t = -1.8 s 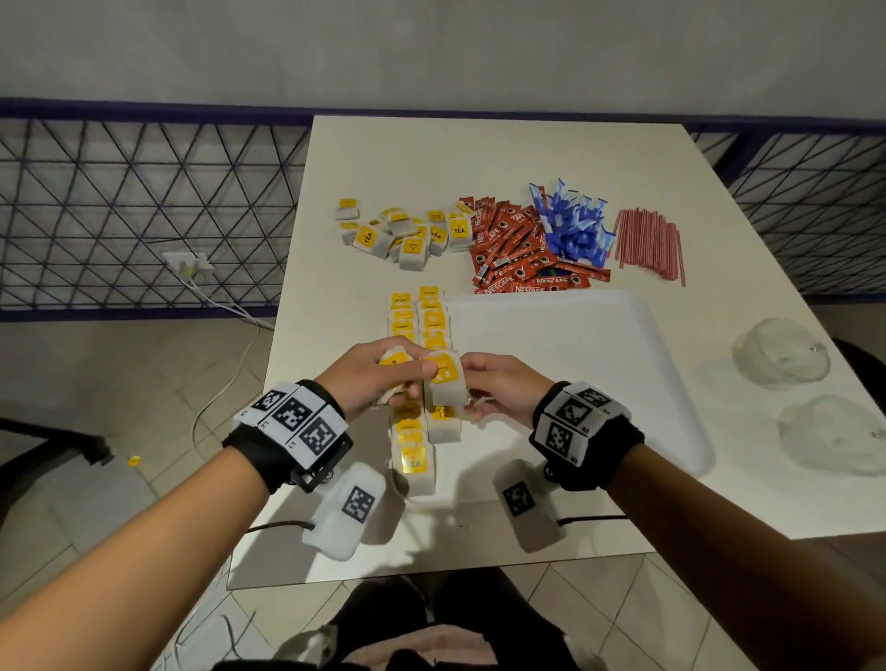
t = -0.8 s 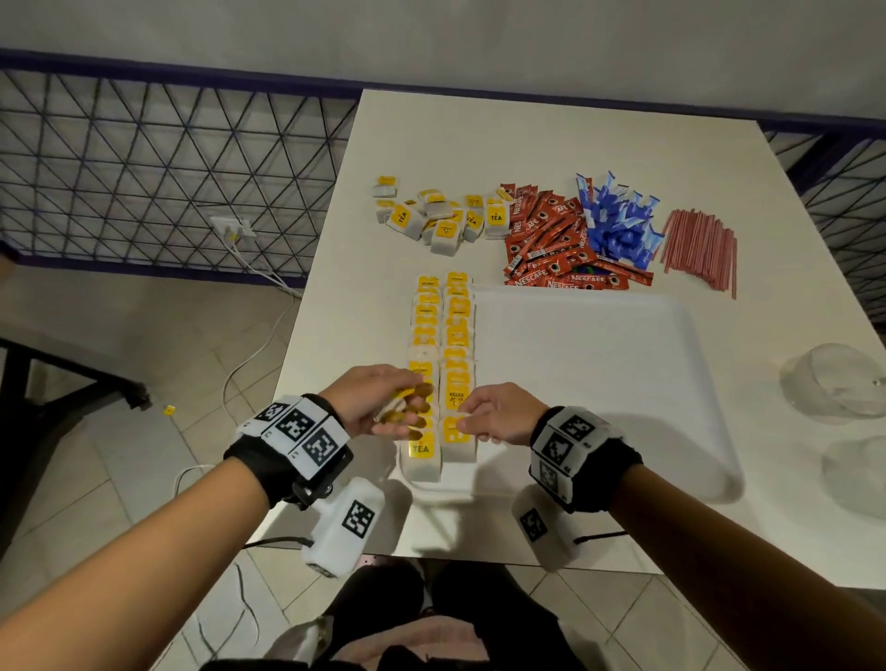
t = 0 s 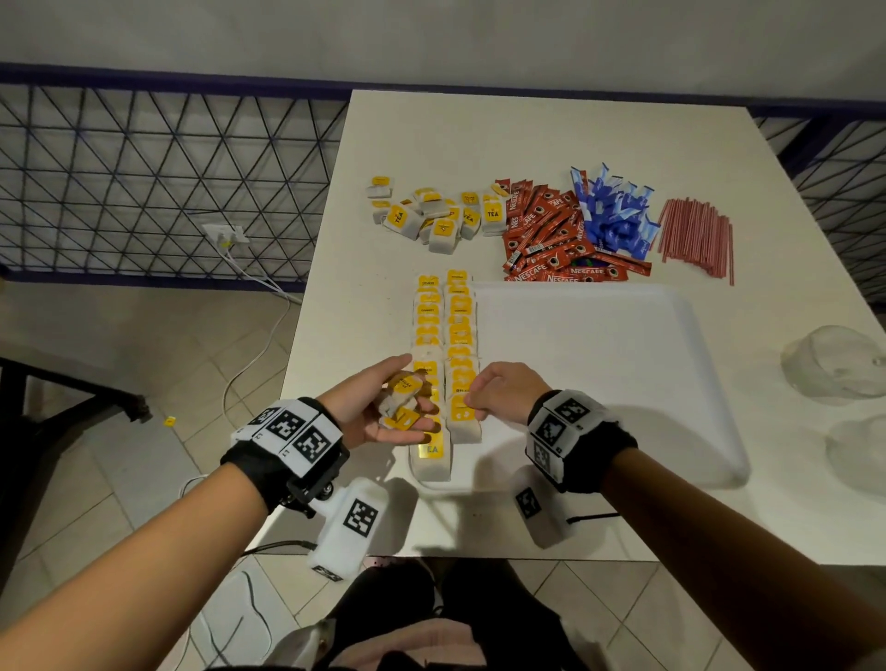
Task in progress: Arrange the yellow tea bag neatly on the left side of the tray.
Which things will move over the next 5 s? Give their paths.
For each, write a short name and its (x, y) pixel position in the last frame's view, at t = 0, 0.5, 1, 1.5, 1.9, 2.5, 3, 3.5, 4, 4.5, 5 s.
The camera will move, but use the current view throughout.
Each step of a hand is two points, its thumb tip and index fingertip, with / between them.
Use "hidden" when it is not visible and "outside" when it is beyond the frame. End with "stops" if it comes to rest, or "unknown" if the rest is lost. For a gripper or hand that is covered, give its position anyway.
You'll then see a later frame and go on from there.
yellow tea bag: (403, 390) (415, 392) (443, 362) (452, 400) (466, 429) (463, 431) (464, 428) (466, 435) (466, 435) hidden hidden
yellow tea bag: (403, 418) (423, 416) (384, 395) hidden hidden hidden hidden (424, 406) (440, 384) (475, 412) (471, 452)
left hand: (417, 356)/(432, 390) (421, 342)/(450, 369) (415, 349)/(419, 375) (456, 392)/(448, 389) (470, 426)/(458, 427) (448, 415)/(443, 413) (475, 430)/(440, 415) (433, 342)/(448, 385) (440, 346)/(448, 361) (456, 414)/(460, 418) (460, 456)/(448, 464)
right hand: (461, 395)/(471, 392) (417, 371)/(428, 373) (450, 336)/(451, 338) (446, 372)/(451, 370) (459, 423)/(471, 415) (457, 426)/(464, 418) (452, 420)/(466, 412) (452, 401)/(447, 375) (442, 385)/(443, 377) (474, 408)/(477, 409) (471, 455)/(481, 451)

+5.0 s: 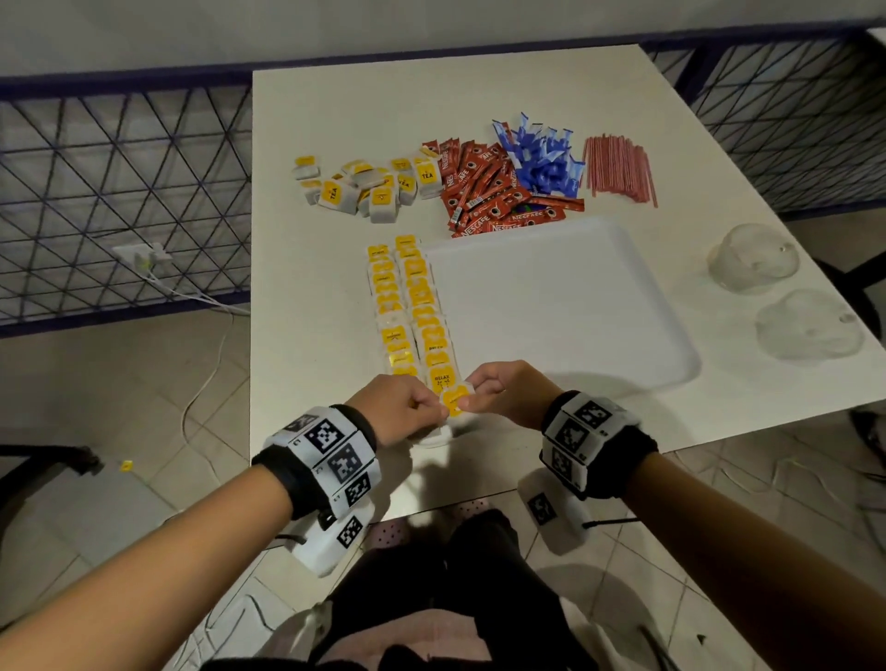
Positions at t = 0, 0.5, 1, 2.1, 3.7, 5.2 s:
bunch of yellow tea bags: (360, 191) (360, 191) (360, 191) (357, 189) (352, 162) (312, 216)
left hand: (446, 407)/(435, 418) (462, 407)/(433, 385) (461, 398)/(435, 375) (331, 205)/(305, 184) (335, 140)/(369, 156) (329, 222)/(327, 220)
right hand: (455, 404)/(464, 397) (447, 392)/(460, 385) (452, 381)/(468, 372) (373, 200)/(401, 170) (355, 166)/(353, 169) (410, 216)/(419, 202)

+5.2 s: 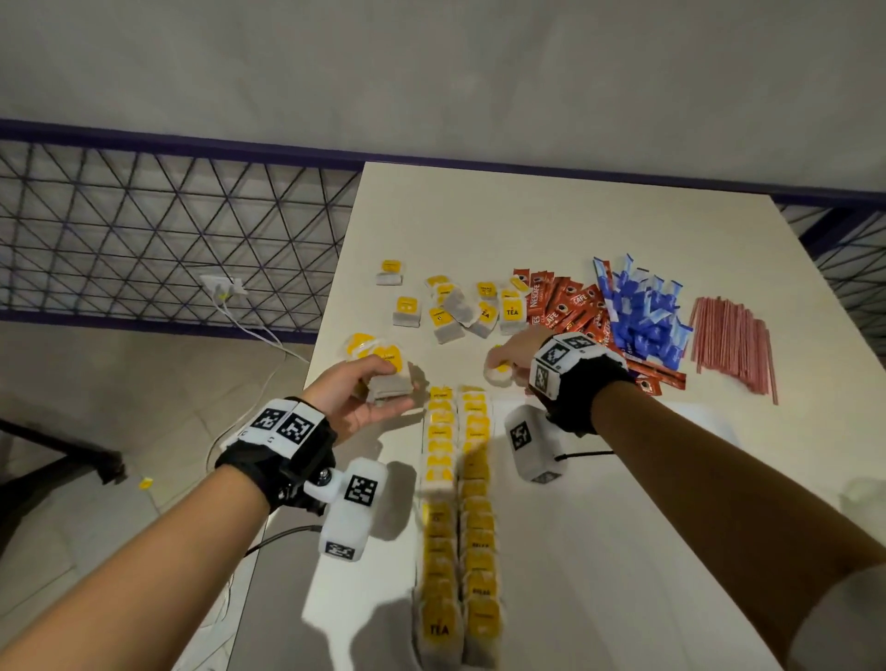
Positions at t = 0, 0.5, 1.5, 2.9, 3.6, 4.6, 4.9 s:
bunch of yellow tea bags: (379, 367) (396, 422) (419, 632) (442, 558) (453, 463) (421, 394) (422, 397)
yellow tea bag: (501, 371) (481, 409) (487, 661) (484, 650) stops
yellow tea bag: hidden hidden hidden hidden (507, 465) (507, 408) (502, 405)
left hand: (396, 367)/(394, 370) (440, 420)/(441, 409) outside/(458, 656) (465, 591)/(471, 561) (487, 466)/(489, 476) (444, 389)/(450, 389) (443, 394)/(449, 395)
right hand: (484, 364)/(497, 355) (481, 423)/(472, 400) (493, 660)/(495, 637) (503, 543)/(498, 543) (478, 468)/(495, 438) (501, 394)/(501, 392) (495, 393)/(500, 389)

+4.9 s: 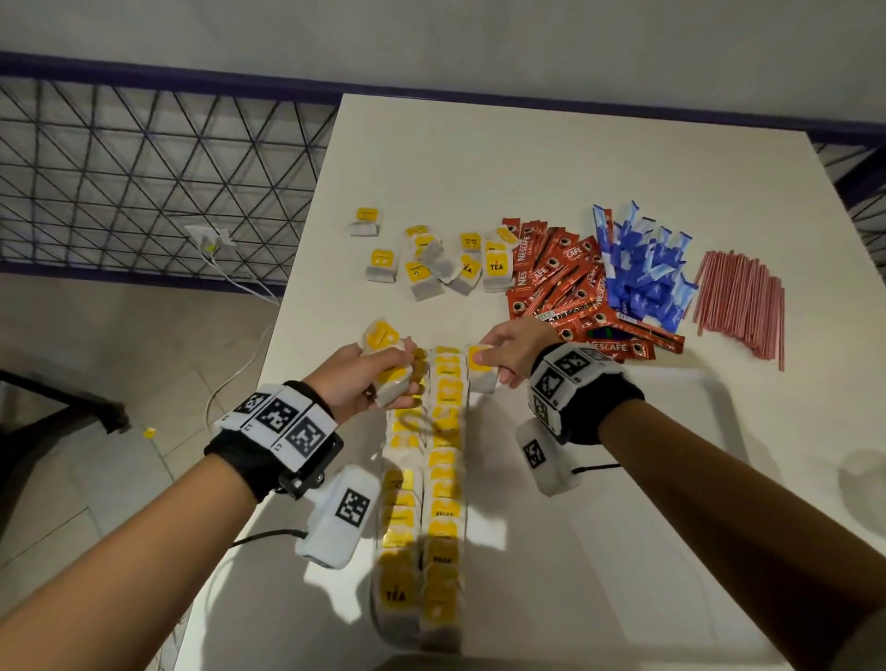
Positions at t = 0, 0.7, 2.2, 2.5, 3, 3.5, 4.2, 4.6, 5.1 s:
bunch of yellow tea bags: (388, 360) (423, 357) (421, 383) (429, 381) (441, 386) hidden hidden hidden hidden
yellow tea bag: hidden (446, 367) (484, 372) (483, 372) (484, 365) stops
yellow tea bag: hidden hidden (429, 378) (437, 377) (465, 383) (502, 412) (486, 392) (483, 387) (485, 381)
yellow tea bag: hidden hidden hidden hidden (425, 380) (453, 420) (416, 398) (430, 400) (453, 410)
left hand: (411, 356)/(417, 358) (456, 359)/(457, 369) (439, 390)/(437, 380) (447, 381)/(445, 378) (473, 385)/(472, 381) (497, 430)/(494, 430) (436, 401)/(451, 402) (442, 405)/(440, 396) (452, 405)/(428, 413)
right hand: (472, 355)/(480, 351) (448, 373)/(457, 350) (484, 367)/(491, 382) (482, 368)/(500, 373) (490, 357)/(490, 364) (497, 397)/(496, 387) (481, 381)/(486, 371) (478, 371)/(485, 363) (492, 353)/(493, 356)

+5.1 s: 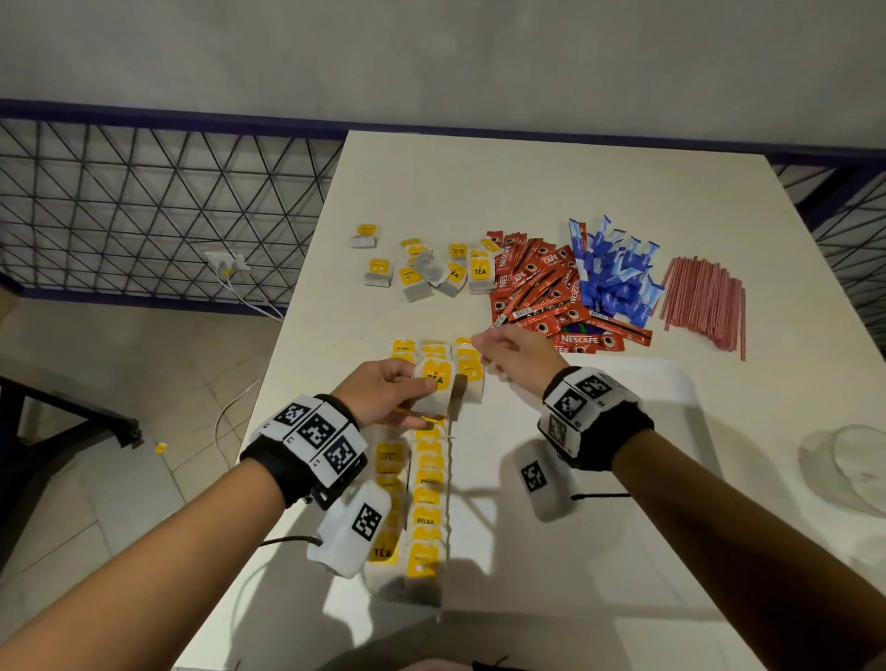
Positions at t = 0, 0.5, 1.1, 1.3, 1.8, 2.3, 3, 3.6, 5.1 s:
yellow tea bag: (435, 386) (483, 408) (469, 408) (467, 394) (467, 385) stops
bunch of yellow tea bags: (429, 277) (429, 277) (429, 277) (429, 277) (429, 277) (421, 271) (419, 288) (399, 267) (387, 339)
left hand: (434, 383)/(412, 387) (470, 407)/(468, 435) (421, 402)/(434, 406) (411, 392)/(428, 393) (395, 355)/(401, 358) (398, 299)/(413, 260) (417, 299)/(419, 281) (409, 264)/(416, 253) (396, 313)/(412, 318)
right hand: (470, 338)/(473, 344) (475, 399)/(484, 399) (465, 398)/(470, 392) (462, 386)/(471, 380) (465, 364)/(480, 358) (474, 268)/(474, 244) (471, 285)/(466, 253) (466, 286)/(471, 263) (392, 318)/(406, 291)

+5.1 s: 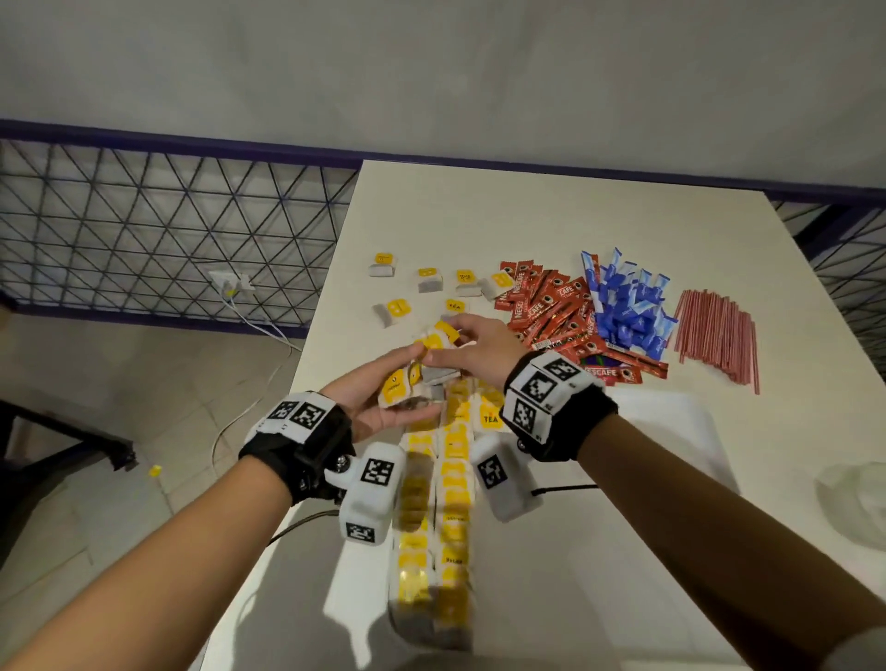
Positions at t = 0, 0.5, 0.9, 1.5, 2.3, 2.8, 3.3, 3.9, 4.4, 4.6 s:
bunch of yellow tea bags: (417, 374) (445, 415) (478, 436) (508, 472) (499, 500) (489, 497) (471, 473) (408, 461) (423, 445) (400, 427)
yellow tea bag: hidden (467, 398) (509, 417) (563, 432) (553, 482) (538, 462) (519, 489) (428, 431) (429, 408) (404, 407)
yellow tea bag: hidden hidden hidden hidden hidden (536, 533) (546, 506) (439, 468) (451, 433) (488, 428)
left hand: (426, 347)/(442, 353) (461, 402)/(460, 402) (491, 405)/(499, 414) (549, 455)/(547, 444) (546, 482)/(539, 475) (539, 471)/(528, 487) (528, 447)/(527, 427) (431, 412)/(449, 440) (440, 408)/(454, 406) (416, 396)/(424, 400)
right hand: (422, 353)/(433, 324) (475, 379)/(462, 369) (503, 395)/(498, 396) (558, 413)/(561, 394) (558, 481)/(549, 454) (541, 452)/(561, 443) (538, 498)/(563, 494) (442, 458)/(461, 451) (453, 421)/(454, 415) (482, 418)/(481, 419)

